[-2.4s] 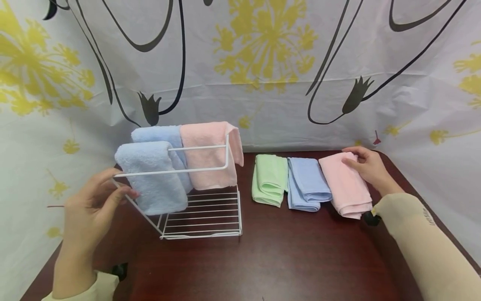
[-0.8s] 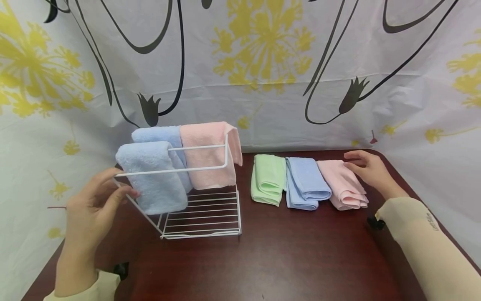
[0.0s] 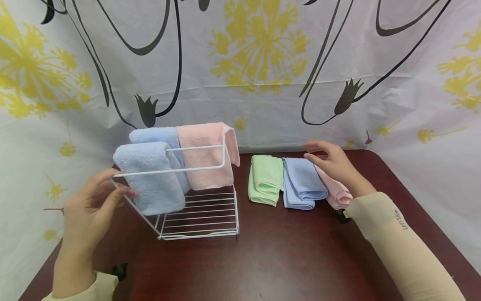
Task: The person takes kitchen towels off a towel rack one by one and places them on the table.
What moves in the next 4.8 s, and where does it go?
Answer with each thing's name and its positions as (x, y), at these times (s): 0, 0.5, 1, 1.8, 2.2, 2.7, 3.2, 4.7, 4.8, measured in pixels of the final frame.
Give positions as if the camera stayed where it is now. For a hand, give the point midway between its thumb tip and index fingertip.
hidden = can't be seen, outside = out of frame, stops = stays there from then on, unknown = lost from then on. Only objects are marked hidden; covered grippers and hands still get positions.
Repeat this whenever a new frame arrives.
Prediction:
right hand: (308, 151) (277, 153) (249, 145) (198, 140) (176, 148) (157, 148) (149, 155) (164, 150) (164, 150)

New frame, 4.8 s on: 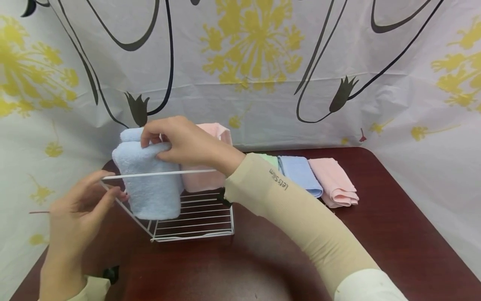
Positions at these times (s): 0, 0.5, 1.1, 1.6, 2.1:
light blue towel: (150, 181) (154, 181) (163, 175) (179, 166) (190, 155)
right hand: (156, 150) (163, 147) (178, 141) (201, 134) (218, 125)

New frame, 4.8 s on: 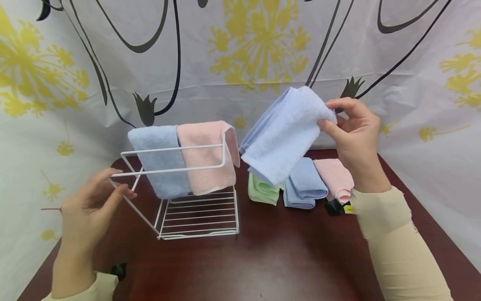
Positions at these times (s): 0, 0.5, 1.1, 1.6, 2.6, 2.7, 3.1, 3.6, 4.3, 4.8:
light blue towel: (286, 133) (287, 180) (279, 229) (274, 220) (268, 218) stops
right hand: (326, 114) (316, 152) (294, 193) (282, 187) (276, 185) (277, 184) (279, 172) (268, 148) (227, 121) (207, 128)

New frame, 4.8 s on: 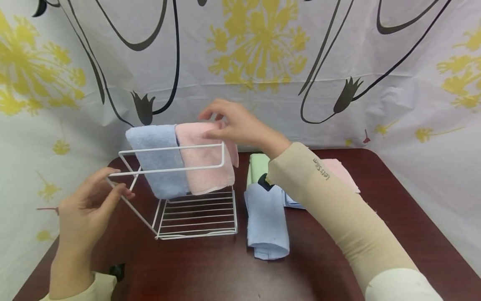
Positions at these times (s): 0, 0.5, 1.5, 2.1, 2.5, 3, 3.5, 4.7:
pink towel: (207, 156) (208, 156) (204, 150) (208, 139) (210, 132) (221, 116) (239, 104) (296, 165)
right hand: (206, 128) (206, 129) (208, 120) (220, 111) (226, 105) (245, 93) (269, 86) (311, 138)

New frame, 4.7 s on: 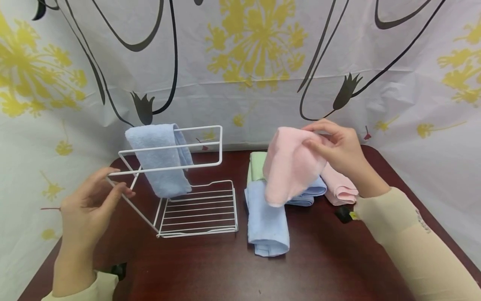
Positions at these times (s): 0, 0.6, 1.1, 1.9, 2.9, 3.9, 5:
pink towel: (293, 163) (320, 193) (327, 223) (307, 217) (308, 218) (308, 222) (308, 222)
right hand: (308, 136) (328, 162) (326, 187) (303, 185) (307, 187) (294, 155) (220, 118)

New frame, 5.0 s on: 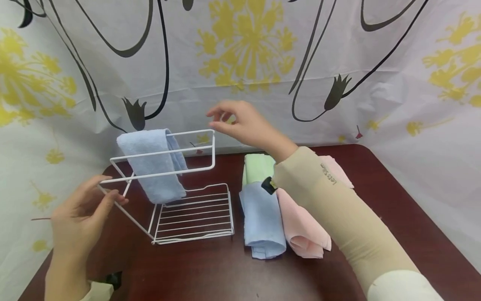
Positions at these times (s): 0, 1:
right hand: (212, 122) (155, 135)

